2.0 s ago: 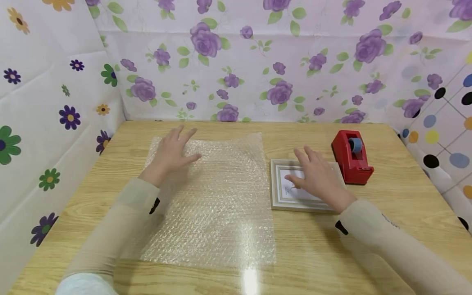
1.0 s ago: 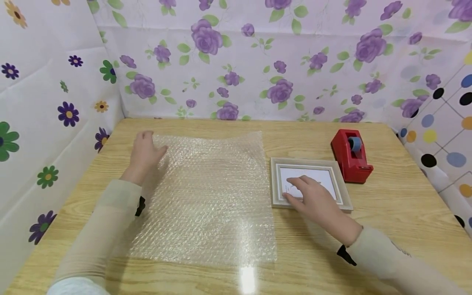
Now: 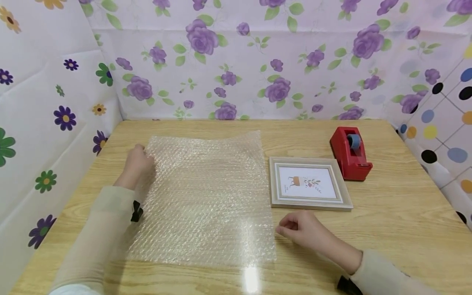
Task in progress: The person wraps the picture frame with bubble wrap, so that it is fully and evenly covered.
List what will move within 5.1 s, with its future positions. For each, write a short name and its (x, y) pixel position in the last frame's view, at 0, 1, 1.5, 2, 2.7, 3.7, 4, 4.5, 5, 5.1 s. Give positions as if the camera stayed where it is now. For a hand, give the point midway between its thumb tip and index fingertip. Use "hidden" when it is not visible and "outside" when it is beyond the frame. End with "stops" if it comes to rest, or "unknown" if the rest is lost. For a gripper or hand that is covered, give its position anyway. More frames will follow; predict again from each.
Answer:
clear bubble wrap sheet: (204, 193) (202, 198) (200, 204) (198, 210) (204, 204) (213, 191) stops
left hand: (146, 152) (143, 165) (135, 177) (123, 185) (130, 174) (138, 175) (139, 174) (138, 179) (134, 183) (134, 183)
right hand: (273, 227) (268, 233) (272, 226) (274, 220) (283, 189) (287, 158) (289, 157) (308, 164) (330, 171) (332, 172)

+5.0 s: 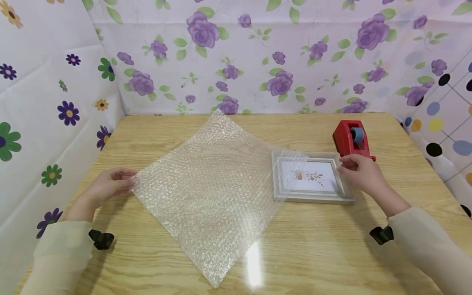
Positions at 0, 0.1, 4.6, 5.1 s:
clear bubble wrap sheet: (215, 184) (215, 184) (236, 181) (247, 180)
left hand: (137, 177) (137, 177) (156, 170) (166, 169)

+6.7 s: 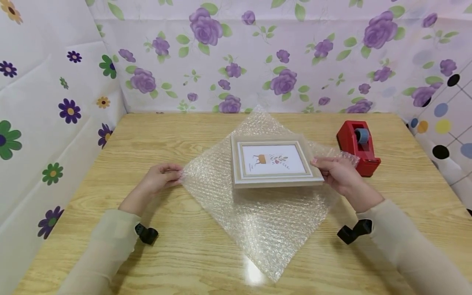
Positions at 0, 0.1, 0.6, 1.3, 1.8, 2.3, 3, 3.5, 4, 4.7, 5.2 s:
picture frame with deer print: (274, 160) (274, 163) (269, 169) (266, 169) (267, 169) (266, 167) (264, 171) stops
left hand: (181, 172) (181, 172) (181, 172) (181, 173) (181, 173) (180, 172) (177, 167) (177, 164) (174, 161) (176, 166) (177, 167)
right hand: (306, 161) (305, 162) (299, 165) (296, 165) (296, 164) (295, 163) (294, 172) (294, 174) (294, 177) (309, 169) (336, 169)

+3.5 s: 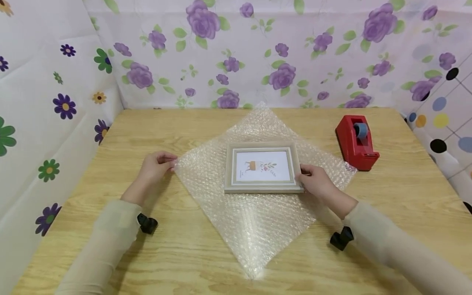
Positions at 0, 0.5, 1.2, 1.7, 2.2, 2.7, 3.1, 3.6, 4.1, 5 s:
left hand: (175, 160) (173, 157) (175, 162) (176, 163) (174, 162) (174, 158) (173, 157) (175, 155) (175, 152) (205, 139)
right hand: (293, 169) (293, 171) (309, 164) (335, 164) (341, 172) (328, 175) (320, 165) (299, 163) (286, 168) (286, 180)

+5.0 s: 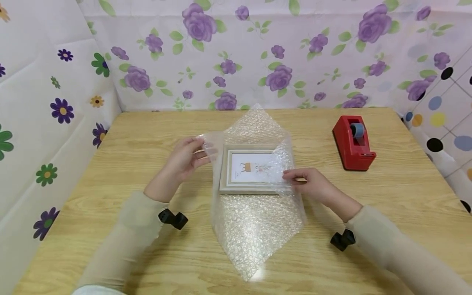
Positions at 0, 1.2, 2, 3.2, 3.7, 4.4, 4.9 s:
left hand: (203, 141) (242, 165) (246, 174) (235, 189) (228, 194) (219, 197) (221, 200)
right hand: (283, 181) (283, 185) (283, 186) (287, 194) (293, 197) stops

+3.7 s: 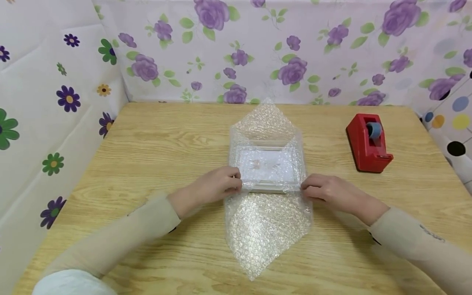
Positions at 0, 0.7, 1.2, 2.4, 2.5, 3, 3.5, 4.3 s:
clear bubble wrap sheet: (268, 182) (267, 182) (267, 182) (267, 161) stops
left hand: (235, 191) (226, 194) (228, 197) (233, 189) (232, 188) (230, 188) (235, 186) (234, 178)

